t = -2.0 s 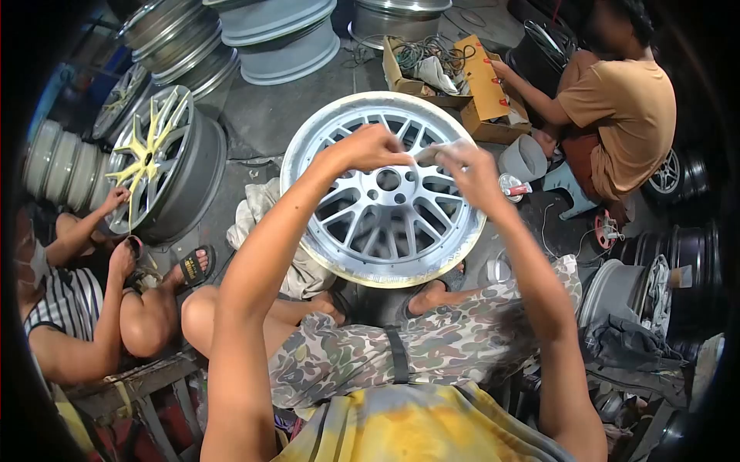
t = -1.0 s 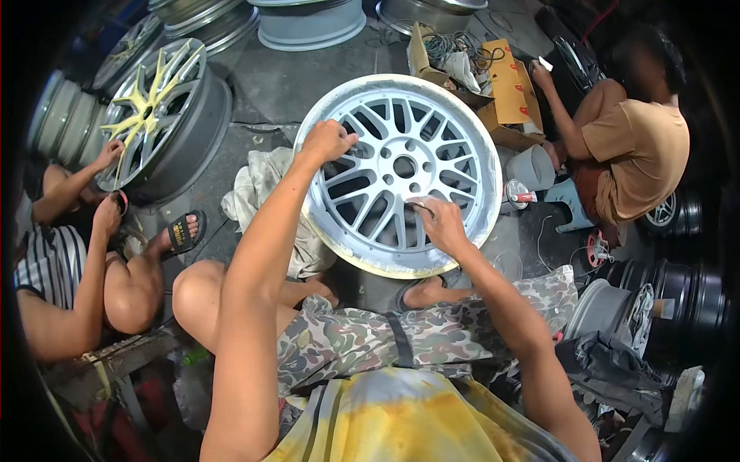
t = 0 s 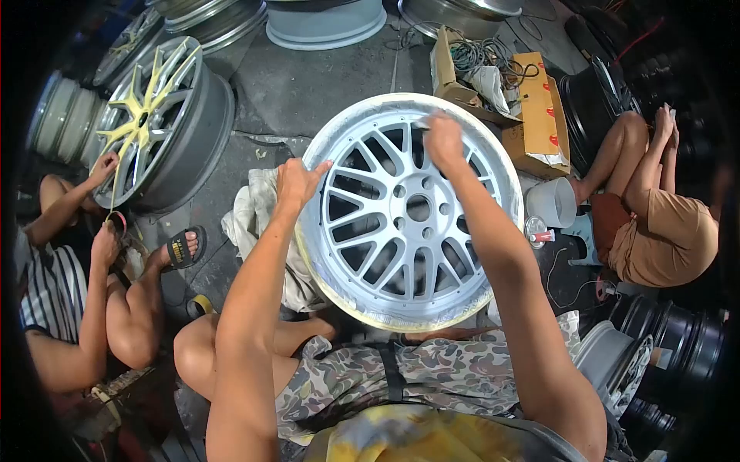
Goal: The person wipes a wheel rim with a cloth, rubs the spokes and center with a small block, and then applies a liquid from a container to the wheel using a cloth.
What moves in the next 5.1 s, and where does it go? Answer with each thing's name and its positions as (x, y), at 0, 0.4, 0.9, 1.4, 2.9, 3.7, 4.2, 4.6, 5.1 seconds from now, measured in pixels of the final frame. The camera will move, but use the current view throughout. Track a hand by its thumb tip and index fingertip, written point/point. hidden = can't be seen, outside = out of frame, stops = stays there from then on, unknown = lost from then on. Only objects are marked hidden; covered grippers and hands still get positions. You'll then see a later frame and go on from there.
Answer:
small pale sanding pad: (431, 120) (460, 135) (368, 140) (350, 191) (384, 215) (445, 241) (482, 192) (474, 157) (492, 187)
left hand: (329, 160)/(303, 167) (331, 163)/(305, 173) (328, 159)/(307, 171) (325, 146)/(304, 169) (338, 162)/(303, 170) (337, 158)/(302, 163) (384, 200)/(372, 195) (396, 198)/(367, 202) (396, 193)/(360, 199)
right hand: (432, 127)/(424, 122) (460, 137)/(460, 134) (384, 147)/(364, 138) (362, 200)/(346, 194) (395, 225)/(378, 217) (449, 253)/(438, 240) (475, 201)/(474, 182) (468, 161)/(469, 150) (482, 186)/(487, 175)

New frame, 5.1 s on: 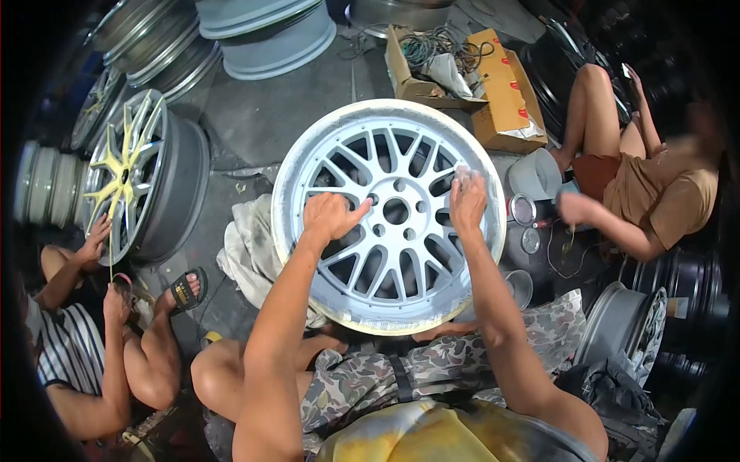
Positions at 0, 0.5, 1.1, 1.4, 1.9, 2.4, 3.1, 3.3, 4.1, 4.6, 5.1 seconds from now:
small pale sanding pad: (465, 174) (462, 163) (423, 140) (376, 130) (371, 136) (376, 162) (342, 141) (368, 160) (417, 189) (411, 238) (454, 311)
right hand: (455, 176)/(457, 164) (453, 163)/(455, 154) (420, 147)/(417, 139) (373, 134)/(372, 128) (372, 143)/(365, 134) (373, 175)/(371, 162) (344, 154)/(335, 141) (370, 176)/(362, 164) (428, 194)/(422, 181) (412, 242)/(406, 234) (459, 294)/(451, 295)

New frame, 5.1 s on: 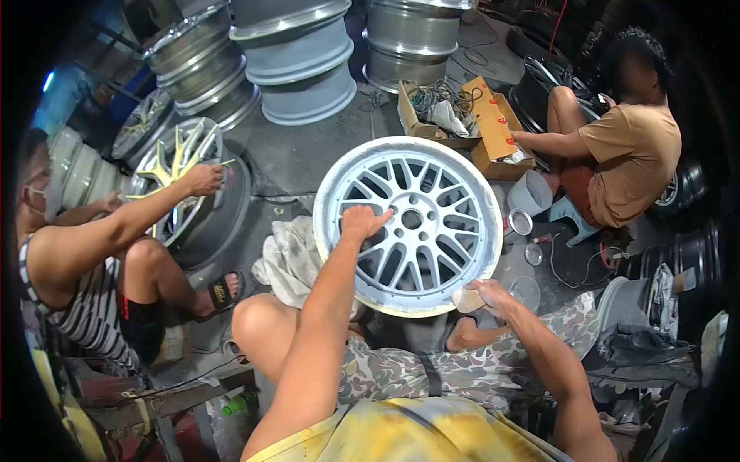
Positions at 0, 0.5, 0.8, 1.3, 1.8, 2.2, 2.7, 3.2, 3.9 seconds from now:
small pale sanding pad: (467, 299) (498, 226) (468, 181) (450, 198) (445, 200) (442, 200) (468, 200) (463, 165) (456, 178)
left hand: (393, 211)/(365, 218) (402, 242)/(390, 262) (416, 253)/(396, 261) (376, 227)/(371, 224) (375, 221)/(369, 221) stops
right hand: (470, 282)/(463, 286) (504, 212)/(498, 217) (468, 177)/(468, 179) (445, 207)/(443, 198) (442, 201)/(442, 196) (441, 202)/(439, 196) (465, 204)/(464, 196) (455, 165)/(457, 157) (454, 181)/(448, 174)

